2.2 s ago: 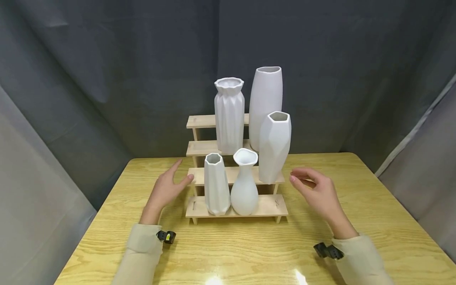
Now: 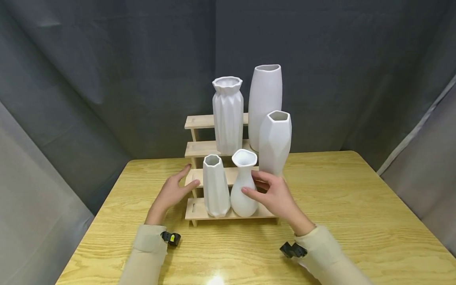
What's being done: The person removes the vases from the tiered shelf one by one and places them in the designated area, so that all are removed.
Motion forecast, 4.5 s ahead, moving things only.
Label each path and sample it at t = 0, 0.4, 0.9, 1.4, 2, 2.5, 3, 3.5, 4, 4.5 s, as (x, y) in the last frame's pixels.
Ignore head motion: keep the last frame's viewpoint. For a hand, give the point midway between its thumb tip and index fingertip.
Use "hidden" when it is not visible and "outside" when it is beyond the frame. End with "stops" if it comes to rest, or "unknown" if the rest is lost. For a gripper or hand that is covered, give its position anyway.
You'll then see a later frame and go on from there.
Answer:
white rounded vase with flared rim: (244, 184) (245, 185) (249, 187) (258, 189) (273, 191) (287, 191) (299, 188) (306, 183) (307, 177) (304, 169)
right hand: (250, 181) (250, 181) (256, 183) (265, 185) (279, 187) (294, 187) (306, 184) (313, 178) (314, 172) (310, 165)

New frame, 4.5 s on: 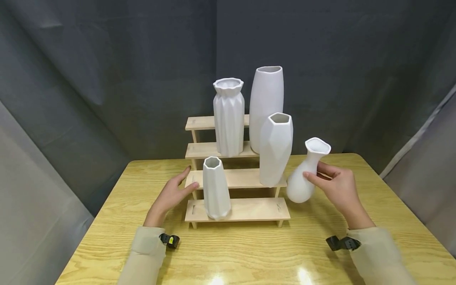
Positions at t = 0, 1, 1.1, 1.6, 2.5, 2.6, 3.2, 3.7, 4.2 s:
white rounded vase with flared rim: (306, 172) (297, 159) (295, 157) (292, 153) (287, 149) (287, 149) stops
right hand: (312, 167) (302, 154) (300, 153) (298, 148) (295, 145) (294, 144) (293, 144) (292, 146) (295, 148)

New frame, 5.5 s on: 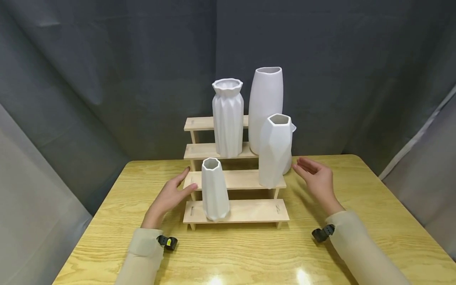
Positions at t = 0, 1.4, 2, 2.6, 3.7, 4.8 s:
right hand: (301, 161) (301, 176) (289, 183) (272, 187) (247, 188) (231, 189)

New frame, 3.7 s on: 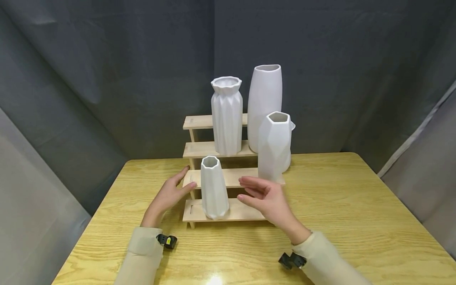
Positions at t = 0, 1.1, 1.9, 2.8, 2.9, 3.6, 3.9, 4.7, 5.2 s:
small white ribbed tapered vase: (214, 188) (214, 188) (214, 187) (221, 193) (224, 194) (241, 196) (248, 197) (272, 198) (284, 195)
right hand: (246, 187) (230, 188) (220, 186) (227, 190) (229, 190) (247, 194) (254, 195) (279, 197) (291, 193)

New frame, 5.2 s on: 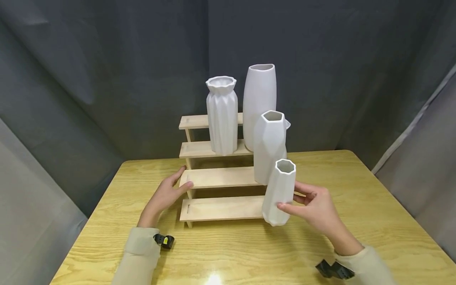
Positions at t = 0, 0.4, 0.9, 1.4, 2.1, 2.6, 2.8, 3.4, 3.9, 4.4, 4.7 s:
small white ribbed tapered vase: (280, 193) (289, 193) (298, 190) (304, 184) (305, 174) (304, 169) (304, 166) (304, 161) (303, 155) (304, 152) (304, 150)
right hand: (286, 191) (295, 191) (305, 187) (310, 182) (310, 171) (311, 166) (311, 164) (309, 157) (309, 152) (310, 148) (310, 147)

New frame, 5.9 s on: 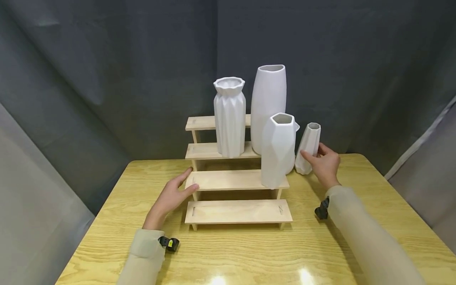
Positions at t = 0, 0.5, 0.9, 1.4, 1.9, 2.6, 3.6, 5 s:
right hand: (313, 146) (313, 146) (314, 148) (316, 149) (319, 152) (320, 155) (316, 162) (296, 165)

